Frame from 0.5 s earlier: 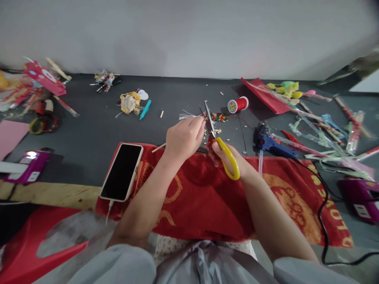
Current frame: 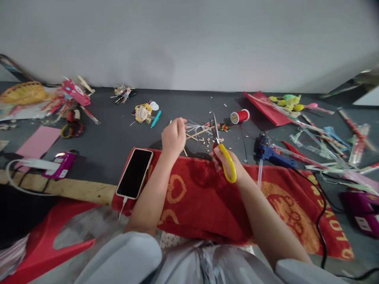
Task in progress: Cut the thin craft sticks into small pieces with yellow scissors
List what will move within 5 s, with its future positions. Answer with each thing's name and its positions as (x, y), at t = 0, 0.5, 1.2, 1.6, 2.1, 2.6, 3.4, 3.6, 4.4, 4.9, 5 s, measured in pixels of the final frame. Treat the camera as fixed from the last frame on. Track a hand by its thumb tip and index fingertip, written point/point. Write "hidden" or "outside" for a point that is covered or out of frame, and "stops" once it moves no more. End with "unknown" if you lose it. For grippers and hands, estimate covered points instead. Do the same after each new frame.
yellow and white craft bundle: (143, 114) (141, 113) (148, 115) (149, 116) (149, 116) (145, 115) (138, 114) (136, 114) (125, 105) (131, 110) (132, 111)
white heart-shaped cutout: (154, 106) (154, 106) (162, 113) (163, 114) (162, 114) (159, 116) (150, 114) (148, 114) (142, 108) stops
teal pen: (156, 119) (159, 112) (170, 119) stops
left hand: (181, 120)/(187, 123) (158, 114)/(151, 108) (169, 127)/(162, 124) (170, 128)/(162, 124) (168, 127)/(161, 124) (157, 126)/(149, 123) unknown

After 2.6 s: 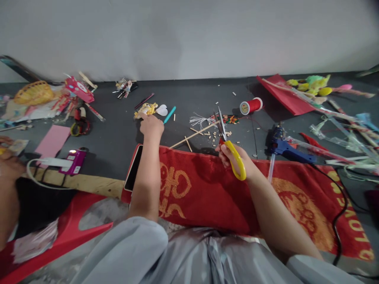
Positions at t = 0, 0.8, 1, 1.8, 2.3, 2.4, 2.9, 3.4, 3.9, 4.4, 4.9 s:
yellow-handled scissors: (228, 144) (227, 144) (227, 144) (227, 145) (227, 146) (227, 146) (227, 146) (226, 146) (225, 146) (225, 147) (220, 148)
long thin wooden stick: (194, 135) (194, 135) (194, 135) (194, 135) (194, 135) (194, 135) (194, 135) (194, 135) (194, 135) (194, 135) (204, 132)
yellow and white craft bundle: (146, 110) (140, 109) (138, 109) (126, 100) (132, 106) (133, 107) (133, 108) (133, 110) (132, 112) stops
white heart-shaped cutout: (162, 110) (153, 108) (150, 108) (143, 102) stops
right hand: (220, 146)/(222, 154) (219, 146)/(220, 154) (219, 146)/(220, 154) (219, 146)/(218, 153) (219, 147)/(218, 154) (219, 146)/(218, 154) (218, 147)/(220, 156) (218, 147)/(217, 153) (217, 148)/(217, 155) (217, 149)/(217, 155) (211, 150)/(217, 158)

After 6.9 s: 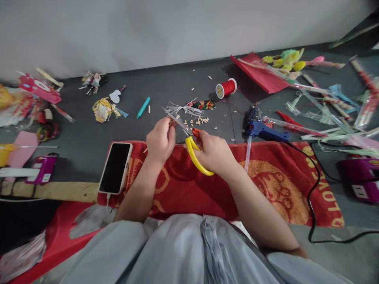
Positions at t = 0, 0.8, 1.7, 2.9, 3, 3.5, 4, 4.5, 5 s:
yellow-handled scissors: (190, 140) (190, 140) (205, 126) (198, 129) (198, 129) (197, 128) (190, 137) stops
long thin wooden stick: (169, 126) (171, 127) (162, 109) (156, 113) (156, 113) (164, 116) (167, 126) stops
left hand: (172, 125)/(175, 124) (174, 125)/(177, 131) (204, 156)/(193, 119) (211, 155)/(195, 122) (211, 155)/(195, 122) (194, 147)/(188, 120) (172, 125)/(173, 123) (174, 125)/(175, 124) (173, 122)/(177, 124)
right hand: (185, 145)/(196, 143) (183, 143)/(197, 141) (189, 132)/(198, 140) (188, 135)/(191, 140) (188, 135)/(190, 140) (191, 135)/(196, 135) (186, 141)/(194, 136) (184, 143)/(194, 134) (183, 141)/(196, 135)

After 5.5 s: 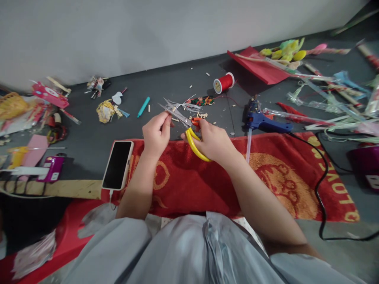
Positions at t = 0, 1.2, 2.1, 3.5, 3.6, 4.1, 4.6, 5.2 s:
yellow-handled scissors: (190, 129) (192, 125) (194, 121) (189, 130) stops
long thin wooden stick: (165, 122) (151, 112) (148, 100) (162, 123) stops
left hand: (170, 116)/(175, 118) (180, 129)/(174, 116) (210, 147)/(194, 119) (167, 116)/(171, 112) (166, 116)/(171, 113) (166, 116)/(171, 114) stops
right hand: (182, 133)/(196, 131) (181, 127)/(191, 136) (183, 123)/(187, 135) (179, 134)/(194, 132) (180, 134)/(194, 133) (179, 135)/(193, 135) (179, 135)/(194, 137) (178, 138)/(195, 135)

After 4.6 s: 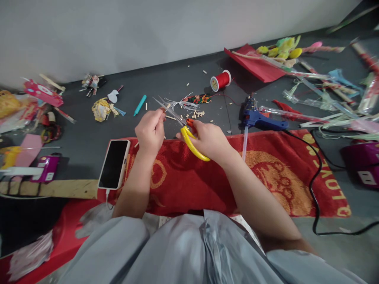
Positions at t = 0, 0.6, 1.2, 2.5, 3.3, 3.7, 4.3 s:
yellow-handled scissors: (186, 129) (187, 128) (187, 128) (189, 120) (191, 120) (182, 131) (181, 127)
long thin wooden stick: (157, 121) (157, 121) (157, 120) (145, 99) (147, 98) (134, 129) (133, 131)
left hand: (161, 114)/(168, 112) (162, 114)/(167, 114) (161, 114)/(167, 114) (206, 147)/(193, 117) (191, 136)/(187, 116) (163, 114)/(162, 110) (163, 111)/(165, 111)
right hand: (176, 133)/(191, 136) (175, 137)/(191, 133) (177, 134)/(192, 134) (178, 125)/(184, 133) (178, 124)/(184, 133) (170, 135)/(185, 142) (169, 132)/(186, 143)

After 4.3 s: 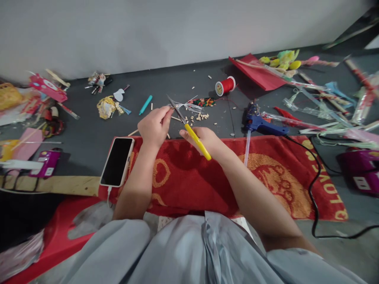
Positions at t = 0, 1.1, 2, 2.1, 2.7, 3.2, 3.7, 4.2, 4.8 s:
yellow-handled scissors: (188, 127) (190, 130) (190, 130) (190, 130) (200, 118) (197, 120) (197, 120) (193, 122) (190, 129)
long thin wooden stick: (140, 129) (162, 119) (163, 119) (164, 119) (159, 97) (155, 102) (157, 100) (155, 109) (162, 118)
left hand: (171, 110)/(172, 111) (171, 110)/(174, 115) (171, 110)/(175, 110) (171, 111)/(175, 110) (210, 147)/(195, 113) (210, 146)/(197, 118) (209, 146)/(197, 117) (193, 133)/(186, 113) (169, 112)/(168, 113)
right hand: (176, 132)/(191, 143) (180, 135)/(196, 133) (181, 135)/(197, 135) (180, 136)/(197, 135) (187, 120)/(192, 132) (185, 122)/(191, 133) (185, 122)/(191, 133) (184, 124)/(191, 132) (182, 134)/(196, 132)

